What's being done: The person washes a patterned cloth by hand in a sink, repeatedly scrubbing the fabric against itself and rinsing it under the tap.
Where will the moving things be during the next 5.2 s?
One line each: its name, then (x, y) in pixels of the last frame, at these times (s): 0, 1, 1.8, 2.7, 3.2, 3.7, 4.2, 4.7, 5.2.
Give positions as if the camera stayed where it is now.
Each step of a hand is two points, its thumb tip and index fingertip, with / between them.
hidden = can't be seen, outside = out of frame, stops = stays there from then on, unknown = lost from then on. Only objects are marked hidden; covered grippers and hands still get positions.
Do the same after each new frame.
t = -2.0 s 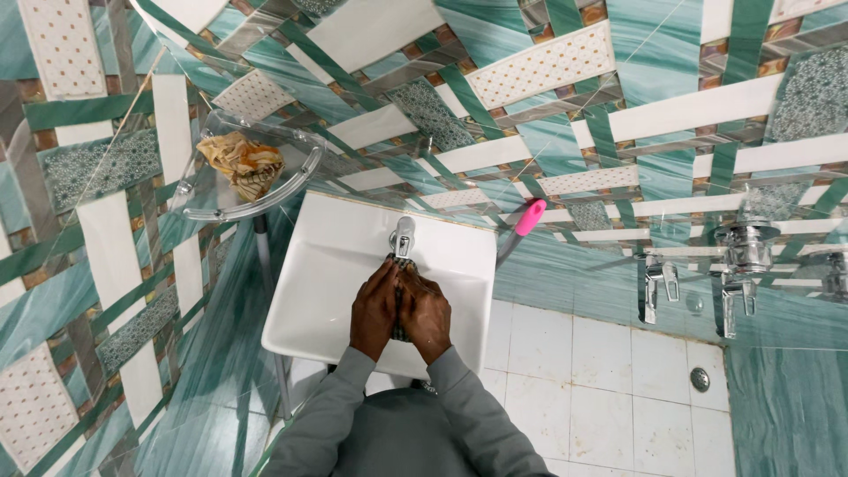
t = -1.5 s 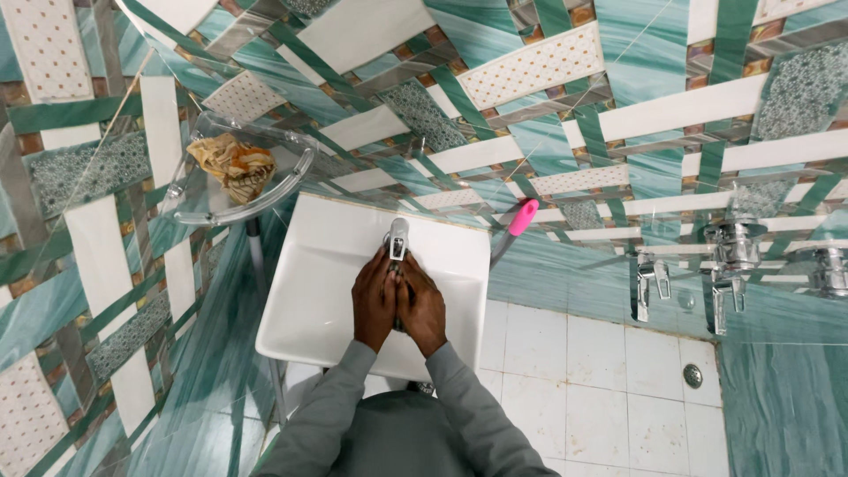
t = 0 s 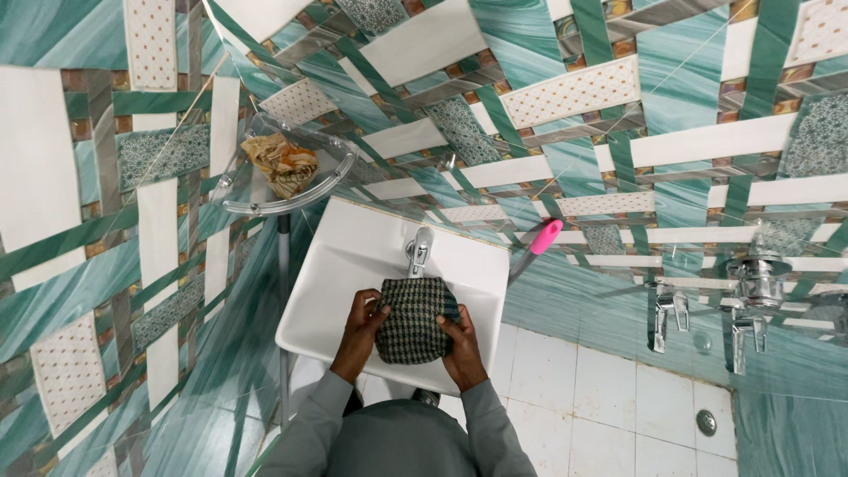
dark green checkered cloth: (415, 321) (418, 281) (422, 286) (441, 327) (437, 248) (433, 264) (413, 317) (419, 323) (373, 317)
left hand: (389, 307)/(385, 298) (416, 260)/(409, 237) (415, 258)/(410, 237) (430, 323)/(427, 303) (426, 239)/(418, 219) (425, 239)/(418, 217) (427, 240)/(418, 218) (384, 329)/(385, 316) (364, 309)/(368, 307)
right hand: (438, 316)/(444, 307) (425, 260)/(430, 251) (428, 261)/(420, 261) (448, 322)/(441, 307) (444, 250)/(451, 228) (437, 267)/(440, 246) (418, 306)/(407, 295) (426, 333)/(422, 307) (387, 357)/(388, 321)

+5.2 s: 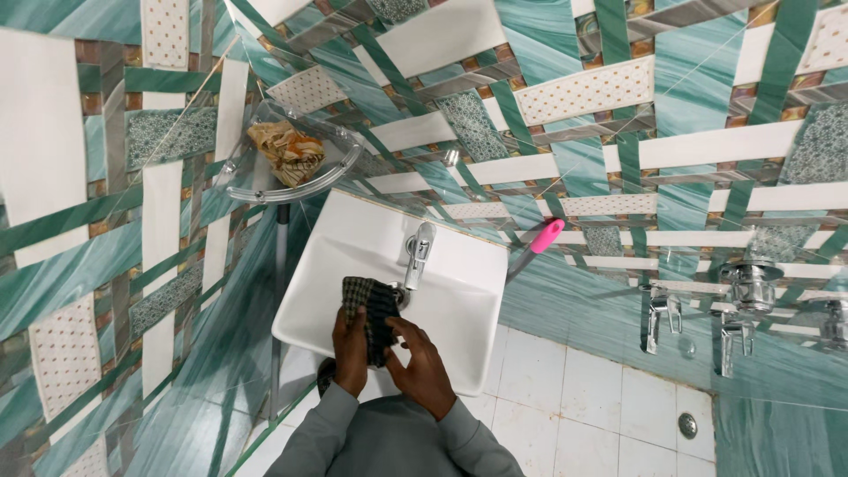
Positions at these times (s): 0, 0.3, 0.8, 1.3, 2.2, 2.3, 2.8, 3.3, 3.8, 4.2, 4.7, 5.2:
dark green checkered cloth: (371, 315) (388, 269) (421, 224) (411, 230) (404, 313) (396, 318) (381, 285) (438, 213) (440, 240) (382, 274) (401, 296) (398, 296)
left hand: (363, 307)/(366, 304) (382, 265)/(376, 253) (413, 224)/(415, 215) (406, 235)/(409, 234) (384, 302)/(399, 300) (377, 307)/(391, 302) (369, 278)/(375, 270) (432, 237)/(427, 220) (434, 264)/(441, 237) (373, 263)/(383, 258) (382, 280)/(399, 278) (381, 283)/(396, 280)
right hand: (386, 355)/(387, 318) (410, 297)/(427, 275) (416, 270)/(421, 268) (416, 262)/(427, 246) (415, 265)/(428, 251) (415, 266)/(428, 251) (415, 266)/(430, 253) (424, 268)/(431, 248) (430, 271)/(437, 253) (420, 264)/(432, 249) stops

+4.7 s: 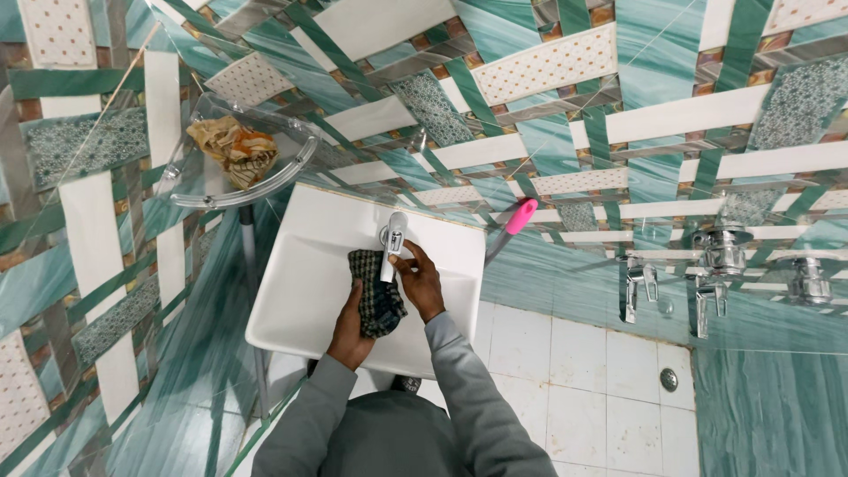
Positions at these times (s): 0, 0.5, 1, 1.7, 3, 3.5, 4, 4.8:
dark green checkered cloth: (378, 294) (375, 295) (368, 300) (373, 295) (373, 309) (362, 325) (393, 315) (402, 332)
left hand: (356, 280)/(374, 275) (355, 283)/(372, 278) (346, 288)/(365, 283) (383, 293)/(374, 283) (381, 318)/(374, 292) (356, 333)/(358, 310) (387, 315)/(382, 290) (390, 316)/(388, 290)
right hand: (389, 257)/(403, 241) (390, 257)/(402, 239) (390, 256)/(402, 241) (391, 258)/(400, 246) (391, 255)/(396, 254) (396, 273)/(395, 278) (412, 301)/(397, 289) (411, 299)/(392, 293)

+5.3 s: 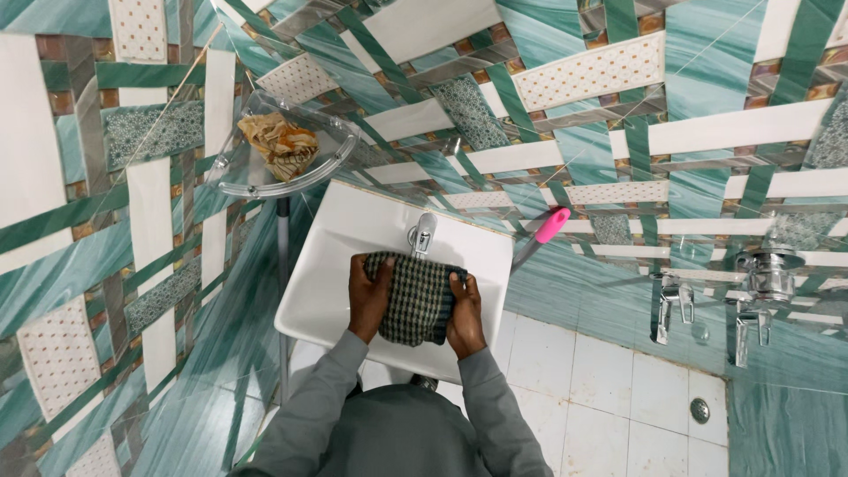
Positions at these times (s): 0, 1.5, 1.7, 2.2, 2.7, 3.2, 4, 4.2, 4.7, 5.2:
dark green checkered cloth: (416, 298) (421, 267) (419, 267) (419, 266) (413, 279) (414, 276) (418, 274) (419, 271) (408, 306) (435, 225)
left hand: (390, 262)/(379, 262) (414, 257)/(414, 234) (414, 258)/(413, 237) (415, 253)/(415, 235) (411, 272)/(410, 254) (412, 265)/(404, 253) (418, 258)/(411, 246) (426, 248)/(414, 230) (407, 294)/(396, 273) (426, 233)/(416, 211)
right hand: (453, 277)/(450, 274) (416, 267)/(416, 252) (417, 269)/(417, 254) (423, 273)/(424, 251) (417, 284)/(418, 258) (414, 280)/(427, 257) (425, 263)/(423, 250) (427, 251)/(423, 239) (415, 300)/(414, 284) (435, 249)/(455, 227)

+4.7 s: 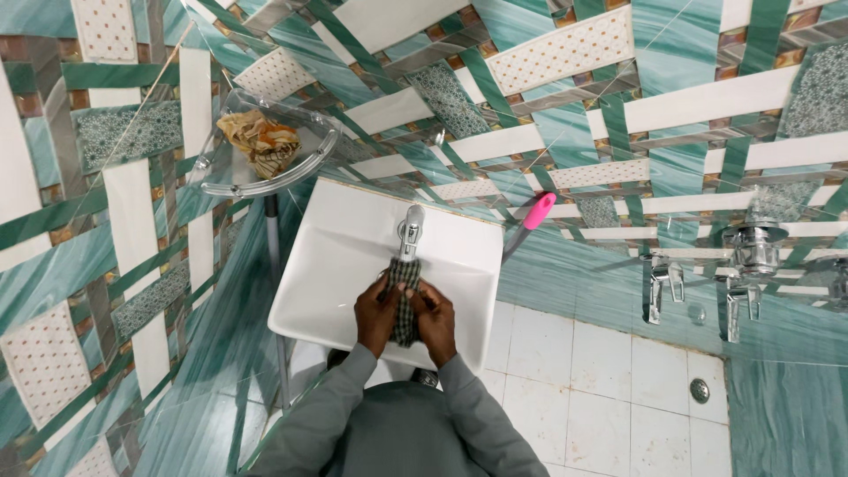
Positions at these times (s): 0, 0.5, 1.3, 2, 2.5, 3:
dark green checkered cloth: (404, 299) (425, 217) (422, 214) (418, 223) (420, 216) (416, 233)
left hand: (402, 288)/(391, 268) (417, 225)/(407, 204) (417, 218)/(413, 202) (415, 228)/(404, 208) (415, 201)/(420, 205) (410, 232)/(405, 216)
right hand: (411, 292)/(409, 277) (427, 240)/(446, 217) (423, 229)/(437, 213) (420, 238)/(428, 222) (419, 212)/(424, 216) (412, 245)/(426, 233)

